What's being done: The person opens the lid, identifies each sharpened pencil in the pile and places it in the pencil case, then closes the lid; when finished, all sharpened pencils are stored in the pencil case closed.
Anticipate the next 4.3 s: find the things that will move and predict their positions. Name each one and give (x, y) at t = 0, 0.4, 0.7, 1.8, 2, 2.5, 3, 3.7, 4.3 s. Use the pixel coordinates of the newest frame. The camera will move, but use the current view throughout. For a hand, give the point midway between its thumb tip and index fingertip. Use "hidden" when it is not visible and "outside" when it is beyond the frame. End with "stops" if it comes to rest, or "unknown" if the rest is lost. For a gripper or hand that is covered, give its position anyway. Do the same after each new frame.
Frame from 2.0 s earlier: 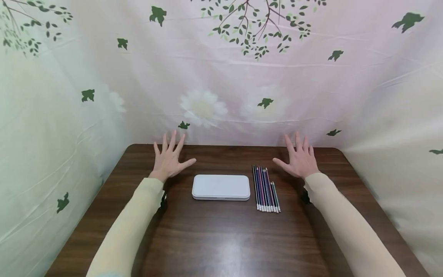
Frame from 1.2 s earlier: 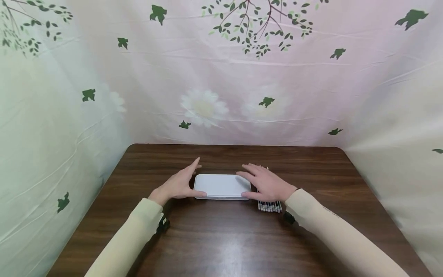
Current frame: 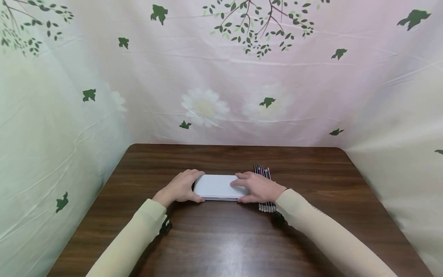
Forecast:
white pencil case: (222, 187) (222, 187) (221, 187) (223, 178) stops
right hand: (238, 194) (237, 195) (237, 193) (248, 158) (249, 159) (250, 165) (251, 165) (276, 180) (282, 194)

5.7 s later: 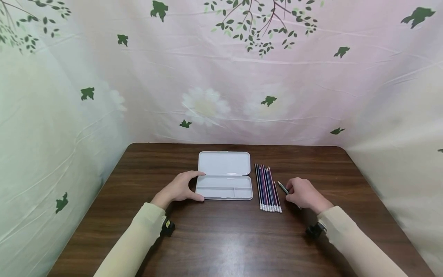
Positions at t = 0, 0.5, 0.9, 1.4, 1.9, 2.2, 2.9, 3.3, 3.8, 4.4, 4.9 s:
short green pencil: (288, 193) (282, 188) (268, 187) (249, 188) (230, 190) (223, 193) (216, 192) stops
right hand: (292, 196) (285, 190) (271, 188) (251, 189) (232, 192) (224, 194) (225, 193) (240, 191) (265, 188) (280, 190) (283, 192)

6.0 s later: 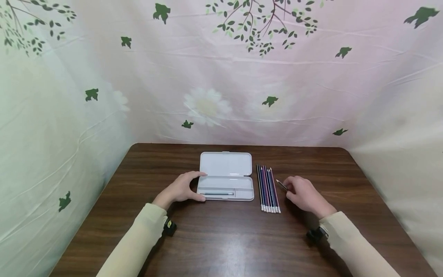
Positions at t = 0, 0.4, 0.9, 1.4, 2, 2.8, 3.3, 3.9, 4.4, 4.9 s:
short dark pencil: (288, 190) (272, 185) (246, 189) (227, 192) (217, 195) stops
right hand: (291, 191) (275, 186) (246, 189) (228, 193) (218, 197) (247, 190) (274, 189) (280, 192) (281, 191) (284, 191)

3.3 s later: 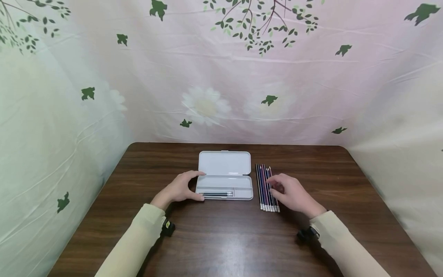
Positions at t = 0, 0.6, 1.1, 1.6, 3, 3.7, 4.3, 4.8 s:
long pink pencil: (274, 189) (274, 189) (275, 188) (278, 188) (275, 180) (252, 183) (230, 184) (225, 187)
right hand: (273, 188) (279, 191) (280, 190) (283, 190) (283, 187) (260, 185) (237, 187) (232, 189)

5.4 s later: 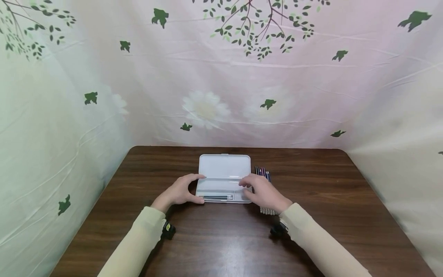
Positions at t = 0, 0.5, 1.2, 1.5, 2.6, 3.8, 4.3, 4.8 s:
long dark blue pencil: (272, 193) (272, 193) (272, 193) (272, 193) (278, 191) (279, 186) (268, 186) (260, 186)
right hand: (244, 189) (265, 190) (276, 193) (276, 193) (283, 192) (284, 190) (273, 189) (262, 188)

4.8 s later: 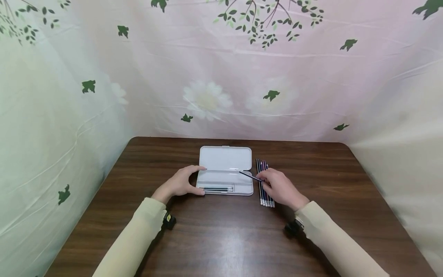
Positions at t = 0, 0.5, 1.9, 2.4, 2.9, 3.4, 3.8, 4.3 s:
long dark blue pencil: (261, 180) (244, 178) (226, 179) stops
right hand: (264, 182) (250, 179) (264, 178) (275, 182) (278, 183) (281, 183) (282, 185) (270, 182)

